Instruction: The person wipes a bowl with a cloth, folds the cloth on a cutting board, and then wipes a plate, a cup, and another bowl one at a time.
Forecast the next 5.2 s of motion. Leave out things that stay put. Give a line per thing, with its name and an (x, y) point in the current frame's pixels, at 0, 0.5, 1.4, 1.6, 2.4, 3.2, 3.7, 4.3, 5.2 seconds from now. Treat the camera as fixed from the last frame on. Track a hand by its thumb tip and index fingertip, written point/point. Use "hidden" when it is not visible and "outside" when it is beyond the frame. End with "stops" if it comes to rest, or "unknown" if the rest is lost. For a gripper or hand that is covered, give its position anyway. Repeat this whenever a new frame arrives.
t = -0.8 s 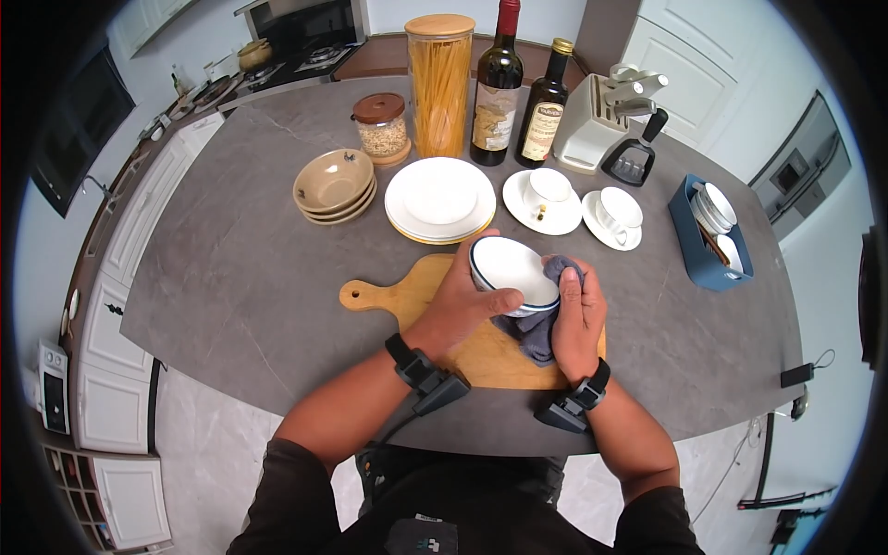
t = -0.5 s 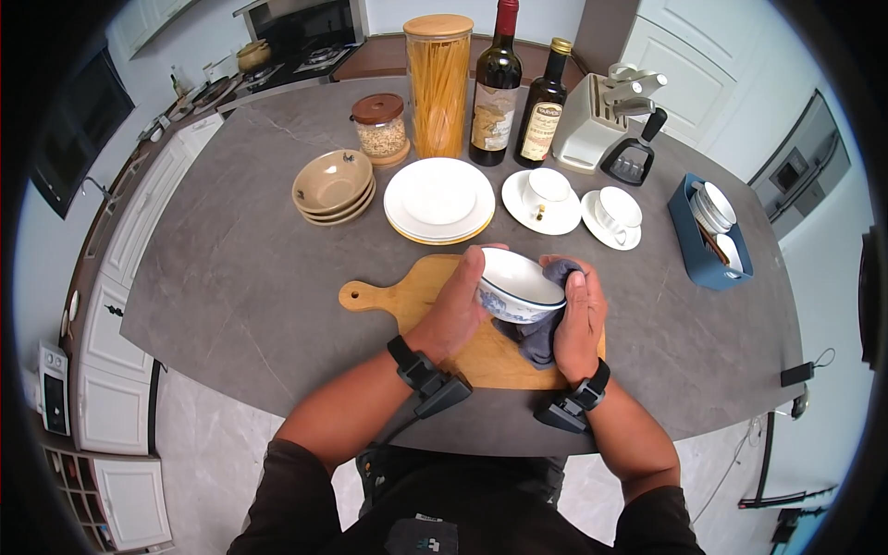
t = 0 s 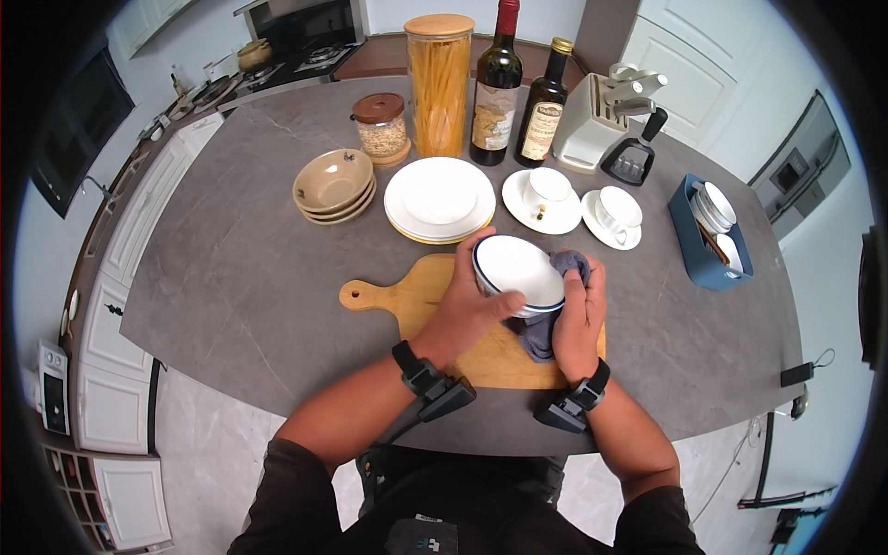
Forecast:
white bowl with blue pattern: (518, 275) (494, 262) (503, 275) (500, 277) (500, 271) (507, 285) stops
gray-blue cloth: (547, 316) (536, 293) (538, 298) (540, 301) (533, 306) (544, 316) stops
left hand: (504, 276)/(491, 234) (501, 262)/(476, 228) (454, 237)/(505, 243) (443, 229)/(516, 248) (501, 266)/(496, 232) (457, 229)/(532, 262) (473, 235)/(524, 257) stops
right hand: (569, 275)/(562, 261) (536, 295)/(547, 271) (536, 296)/(547, 264) (545, 296)/(551, 265) (532, 307)/(531, 279) (548, 306)/(545, 287) (547, 301)/(542, 283) stops

